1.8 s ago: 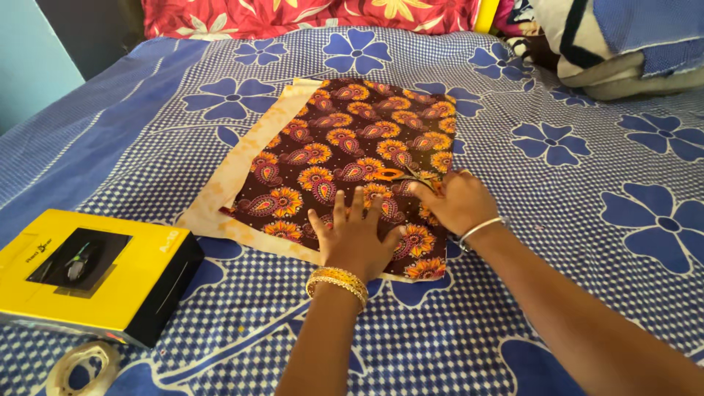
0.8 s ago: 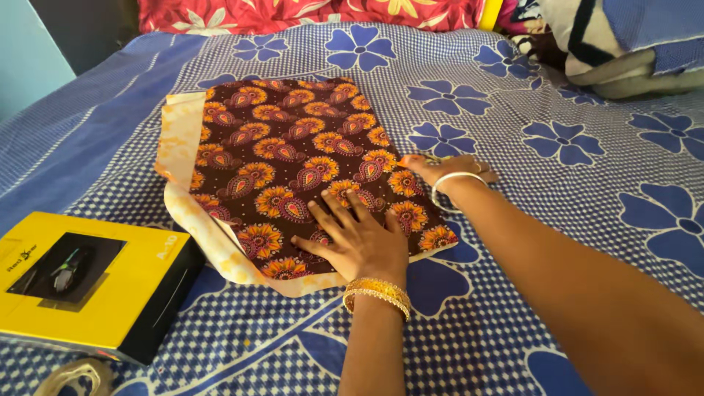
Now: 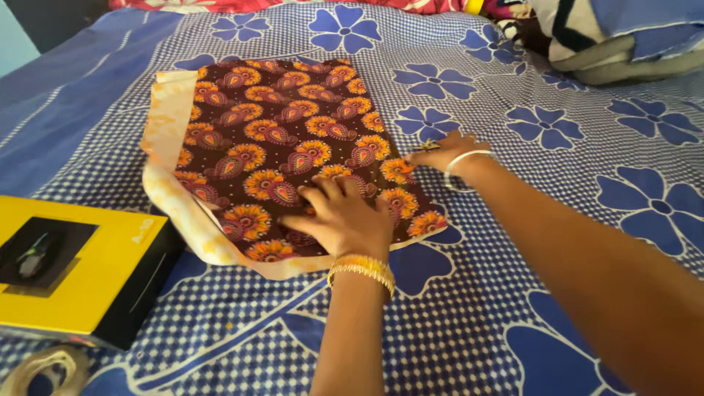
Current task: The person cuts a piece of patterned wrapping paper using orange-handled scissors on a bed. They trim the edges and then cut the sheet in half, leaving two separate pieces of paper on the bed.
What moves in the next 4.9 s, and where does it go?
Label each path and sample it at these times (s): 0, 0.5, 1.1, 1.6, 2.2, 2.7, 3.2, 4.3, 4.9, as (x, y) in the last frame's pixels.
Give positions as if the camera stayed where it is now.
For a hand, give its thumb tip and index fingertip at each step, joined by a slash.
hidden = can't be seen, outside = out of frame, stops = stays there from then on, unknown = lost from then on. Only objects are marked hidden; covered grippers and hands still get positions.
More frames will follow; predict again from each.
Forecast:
orange-handled scissors: (424, 152) (453, 165) (470, 185) (465, 196) (444, 199) (448, 186) (440, 182) (432, 200) (433, 205)
paisley patterned wrapping paper: (283, 160) (280, 166) (280, 167) (257, 163) (251, 166) (251, 162) (254, 160) (264, 161) (272, 161)
left hand: (380, 200)/(338, 177) (359, 190)/(322, 170) (427, 258)/(400, 180) (414, 194)/(400, 179) (405, 190)/(405, 174) (409, 191)/(411, 172) (412, 192)/(414, 171) (421, 205)/(421, 185) (421, 208)/(426, 190)
right hand: (404, 163)/(450, 146) (455, 174)/(470, 172) (480, 205)/(485, 195) (469, 214)/(497, 205) (439, 216)/(473, 204) (445, 206)/(476, 189) (437, 198)/(469, 187) (427, 209)/(450, 214) (432, 209)/(449, 214)

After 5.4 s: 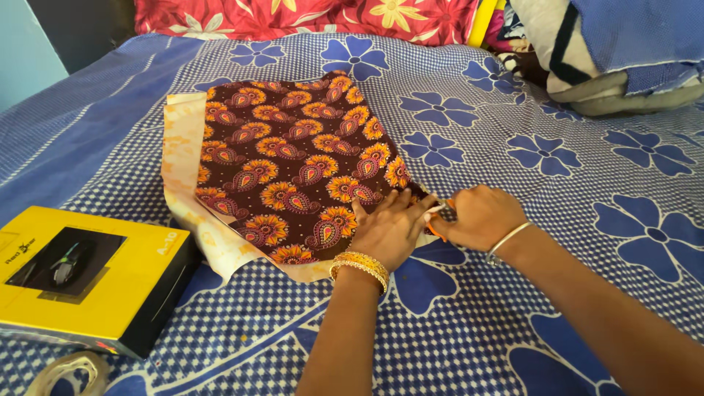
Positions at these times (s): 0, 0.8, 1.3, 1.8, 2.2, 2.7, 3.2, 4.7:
orange-handled scissors: (439, 216) (441, 224) (441, 219) (472, 224) (446, 136) (508, 114) (613, 86) (466, 213)
paisley patterned wrapping paper: (286, 176) (292, 176) (293, 170) (300, 182) (300, 185) (373, 162) (362, 170) (374, 167)
left hand: (427, 218)/(431, 196) (432, 227)/(437, 208) (313, 175)/(259, 149) (265, 195)/(247, 186) (299, 132)/(280, 95) (333, 163)/(306, 134) (338, 209)/(300, 180) (415, 271)/(379, 197)
right hand: (432, 223)/(465, 221) (434, 228)/(446, 223) (435, 232)/(442, 215) (465, 220)/(484, 239) (440, 156)/(441, 137) (486, 132)/(468, 125) (582, 97)/(621, 75) (461, 200)/(485, 247)

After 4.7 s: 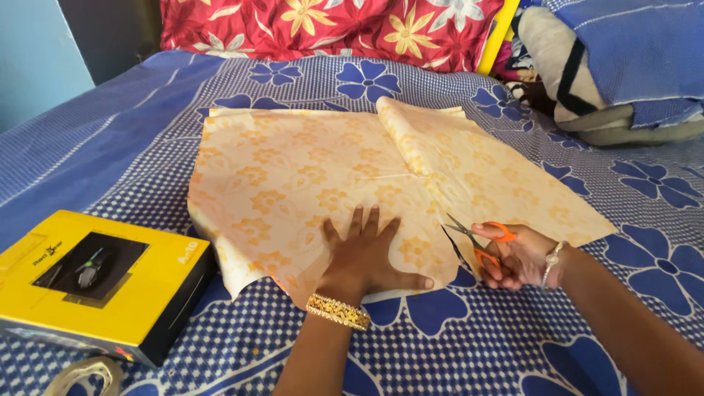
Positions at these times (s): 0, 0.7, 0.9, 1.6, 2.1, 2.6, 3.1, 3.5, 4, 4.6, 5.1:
orange-handled scissors: (480, 239) (461, 234) (465, 235) (475, 236) (487, 239) (460, 224) (459, 233) (462, 236) (457, 228) (457, 223) (451, 223)
paisley patterned wrapping paper: (391, 189) (394, 197) (392, 197) (395, 194) (395, 193) (391, 188) (391, 195) (392, 195) (394, 194) (387, 198) (375, 207)
left hand: (427, 294)/(394, 218) (432, 305)/(403, 223) (442, 309)/(416, 223) (412, 224)/(403, 229) (410, 225)/(403, 232) (419, 234)/(418, 237) (423, 257)/(427, 249) (423, 257)/(423, 250) (425, 261)/(428, 252) (417, 223)/(403, 215) (404, 247)/(366, 207)
right hand: (475, 225)/(497, 273) (451, 224)/(475, 265) (458, 220)/(478, 265) (471, 224)/(494, 268) (480, 227)/(508, 269) (457, 213)/(482, 256) (452, 212)/(469, 259) (449, 225)/(482, 263) (448, 214)/(473, 253) (444, 211)/(468, 254) (440, 216)/(466, 255)

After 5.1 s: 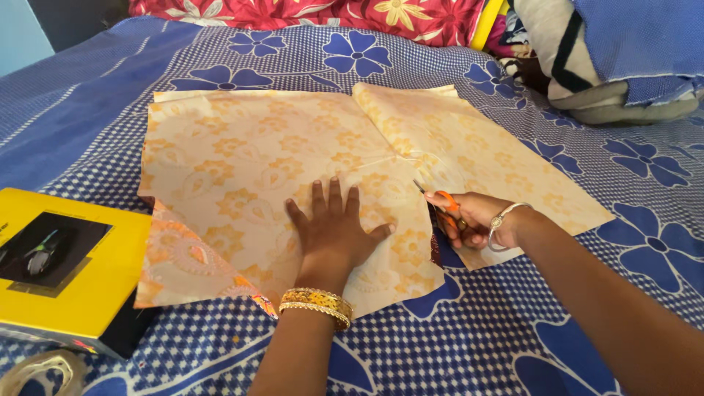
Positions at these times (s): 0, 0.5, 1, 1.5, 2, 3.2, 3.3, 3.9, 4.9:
orange-handled scissors: (439, 201) (438, 201) (429, 200) (428, 195) (426, 215) (421, 210) (421, 211) (416, 202) (433, 227)
paisley patterned wrapping paper: (361, 185) (356, 189) (350, 187) (339, 194) (351, 210) (355, 213) (354, 213) (349, 208) (327, 238)
left hand: (391, 227)/(351, 185) (391, 230)/(351, 187) (396, 233)/(351, 189) (385, 197)/(354, 150) (386, 234)/(344, 197) (389, 243)/(348, 205) (389, 244)/(348, 205) (392, 246)/(348, 206) (365, 210)/(332, 181)
right hand: (428, 194)/(454, 234) (425, 197)/(454, 234) (417, 191)/(447, 225) (416, 189)/(444, 226) (413, 208)/(440, 253) (410, 205)/(433, 245) (410, 208)/(432, 246) (402, 199)/(430, 235) (420, 225)/(450, 270)

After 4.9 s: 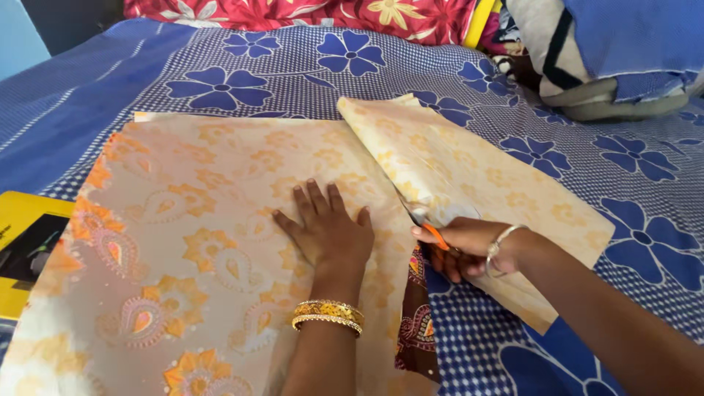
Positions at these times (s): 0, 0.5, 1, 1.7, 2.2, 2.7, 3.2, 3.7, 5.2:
orange-handled scissors: (427, 228) (417, 217) (420, 219) (418, 212) (416, 214) (416, 217) (416, 217) (418, 213) (413, 208)
paisley patterned wrapping paper: (324, 240) (319, 239) (322, 238) (326, 237) (325, 237) (330, 238) (332, 239) (350, 235) (345, 238)
right hand: (414, 226)/(444, 269) (406, 220)/(439, 256) (412, 219)/(443, 261) (405, 206)/(430, 256) (403, 213)/(429, 251) (405, 218)/(429, 252) (403, 214)/(428, 246) (407, 213)/(434, 248) (404, 207)/(435, 237)

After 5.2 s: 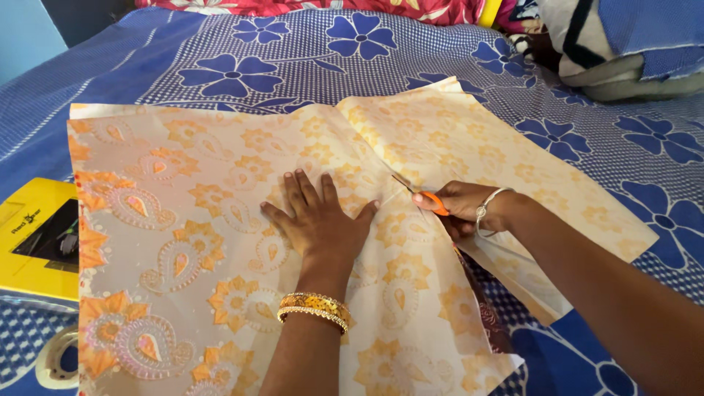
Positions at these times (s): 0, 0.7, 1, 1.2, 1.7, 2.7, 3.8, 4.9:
orange-handled scissors: (421, 196) (419, 186) (421, 191) (420, 192) (414, 184) (413, 194) (419, 182) (429, 194)
paisley patterned wrapping paper: (352, 228) (349, 225) (341, 233) (337, 229) (343, 229) (354, 237) (348, 228) (352, 229)
left hand: (375, 204)/(323, 172) (354, 182)/(319, 154) (354, 185)/(318, 160) (353, 182)/(318, 156) (355, 183)/(320, 155) (354, 190)/(314, 156) (356, 190)/(317, 161) (357, 188)/(318, 161)
right hand: (412, 195)/(444, 226) (410, 182)/(426, 223) (414, 188)/(450, 222) (412, 191)/(449, 216) (402, 177)/(442, 201) (401, 191)/(429, 224) (407, 180)/(446, 206) (422, 186)/(449, 225)

